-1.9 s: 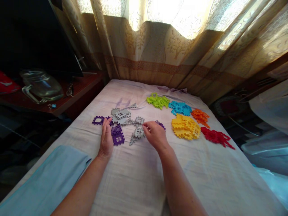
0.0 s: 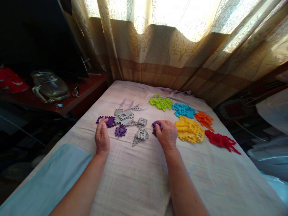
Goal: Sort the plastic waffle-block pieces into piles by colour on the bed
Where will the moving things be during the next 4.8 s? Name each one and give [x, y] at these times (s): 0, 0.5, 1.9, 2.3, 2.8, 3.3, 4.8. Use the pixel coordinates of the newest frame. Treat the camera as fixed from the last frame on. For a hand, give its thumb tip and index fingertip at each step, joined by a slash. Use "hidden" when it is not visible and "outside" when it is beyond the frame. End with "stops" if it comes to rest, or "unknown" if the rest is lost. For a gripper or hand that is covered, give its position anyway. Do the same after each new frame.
purple open frame piece: [100, 120] hidden [168, 125] [166, 128] [166, 128] [166, 128] hidden
solid purple square piece: hidden hidden [124, 133] [124, 133] [127, 134] [128, 138] [161, 125]
solid purple square piece: [110, 122] [110, 122] [110, 122] [110, 122] [110, 122] [110, 122] [117, 126]
left hand: [102, 123]/[107, 119] [113, 126]/[114, 124] [112, 126]/[114, 122] [110, 125]/[112, 122] [107, 125]/[110, 121] [106, 124]/[109, 120] [117, 125]/[114, 121]
right hand: [158, 124]/[157, 123] [131, 135]/[128, 132] [170, 123]/[167, 126] [170, 125]/[168, 124] [132, 135]/[130, 131] [127, 142]/[127, 134] [160, 125]/[160, 122]

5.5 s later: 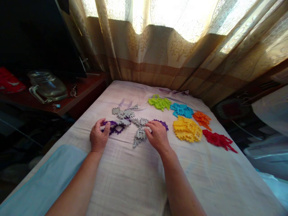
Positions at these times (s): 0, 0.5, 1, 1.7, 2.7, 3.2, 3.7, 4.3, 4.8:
solid purple square piece: [111, 124] [112, 123] [133, 131] [159, 132] [159, 134] hidden hidden hidden hidden
purple open frame piece: hidden hidden hidden hidden [119, 129] [122, 127] [136, 133] [132, 135] [172, 129]
solid grey square piece: hidden hidden [116, 125] [116, 125] [110, 124] [115, 126] stops
left hand: [109, 123]/[105, 119] [113, 125]/[107, 117] [132, 138]/[130, 124] [114, 129]/[113, 123] [118, 134]/[118, 133] [121, 134]/[121, 133] [133, 141]/[133, 138] [109, 134]/[106, 129] [107, 134]/[106, 129]
right hand: [146, 129]/[144, 126] [144, 129]/[142, 126] [137, 130]/[135, 124] [162, 127]/[160, 124] [171, 123]/[167, 122] [154, 125]/[150, 124] [139, 134]/[134, 133] [129, 140]/[134, 133] [169, 134]/[169, 129]

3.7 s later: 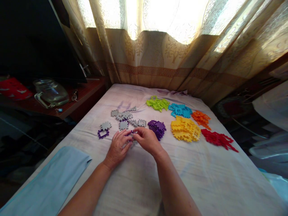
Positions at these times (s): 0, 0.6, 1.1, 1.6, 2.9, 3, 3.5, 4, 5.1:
purple open frame piece: [133, 134] [129, 136] [168, 129] [159, 129] hidden hidden hidden hidden hidden
purple open frame piece: [103, 133] [105, 133] [106, 133] [108, 134] [134, 138] [135, 137] [158, 125] [157, 126] hidden
solid purple square piece: hidden hidden hidden hidden hidden hidden [124, 122] [124, 122] [137, 126]
solid grey square piece: [124, 125] [124, 125] [124, 125] [124, 125] [124, 125] [124, 125] [123, 124] [117, 122] [117, 122]
left hand: [130, 141]/[131, 139] [108, 135]/[105, 131] [106, 136]/[105, 130] [109, 137]/[106, 133] [132, 144]/[131, 141] [131, 143]/[131, 138] [129, 138]/[129, 130] [121, 135]/[118, 127] [134, 128]/[134, 130]
right hand: [135, 135]/[131, 133] [127, 141]/[132, 134] [166, 134]/[166, 129] [164, 135]/[164, 128] [139, 137]/[137, 134] [141, 136]/[137, 133] [164, 127]/[162, 124] [165, 126]/[164, 125] [170, 124]/[168, 123]

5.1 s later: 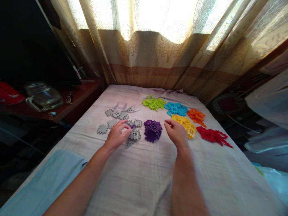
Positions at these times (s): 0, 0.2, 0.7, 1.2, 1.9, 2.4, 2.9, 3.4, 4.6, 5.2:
solid purple square piece: [132, 127] [148, 127] [153, 126] hidden hidden hidden hidden hidden hidden hidden
pile of purple pieces: [153, 131] [153, 131] [153, 131] [150, 128] [152, 116] [155, 118] stops
bunch of grey pieces: [126, 121] [126, 121] [126, 121] [126, 121] [126, 121] [128, 124] [125, 123] [125, 129] [128, 142] [127, 138]
left hand: [129, 129]/[129, 131] [144, 129]/[144, 130] [149, 133]/[148, 128] [137, 138]/[138, 130] [136, 138]/[137, 130] [131, 131]/[132, 124] [121, 112]/[119, 108] [130, 118]/[131, 115] [117, 141]/[115, 132] [112, 141]/[112, 134]
right hand: [165, 123]/[164, 122] [164, 123]/[162, 122] [157, 124]/[159, 118] [143, 138]/[144, 127] [146, 122]/[148, 116] [138, 126]/[138, 120] [126, 132]/[128, 124] [124, 139]/[124, 130] [144, 155]/[143, 151] [149, 155]/[149, 146]

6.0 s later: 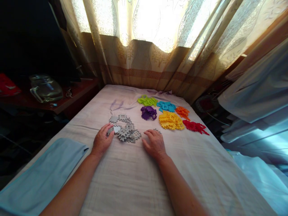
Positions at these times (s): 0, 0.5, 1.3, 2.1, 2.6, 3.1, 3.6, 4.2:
grey lattice piece: [135, 135] [136, 134] [156, 131] [156, 132] hidden hidden hidden hidden
grey four-hole piece: hidden hidden hidden [129, 133] [152, 127] [156, 131] stops
solid grey square piece: hidden hidden hidden hidden [133, 138] [133, 138] [132, 137] [149, 130]
left hand: [112, 131]/[113, 126] [113, 131]/[113, 126] [117, 133]/[116, 128] [122, 141]/[125, 133] stops
right hand: [144, 139]/[144, 133] [135, 138]/[136, 134] [158, 136]/[157, 129] [132, 139]/[132, 134] [154, 131]/[154, 127] [160, 133]/[159, 129] [136, 143]/[133, 136] [152, 134]/[152, 130]

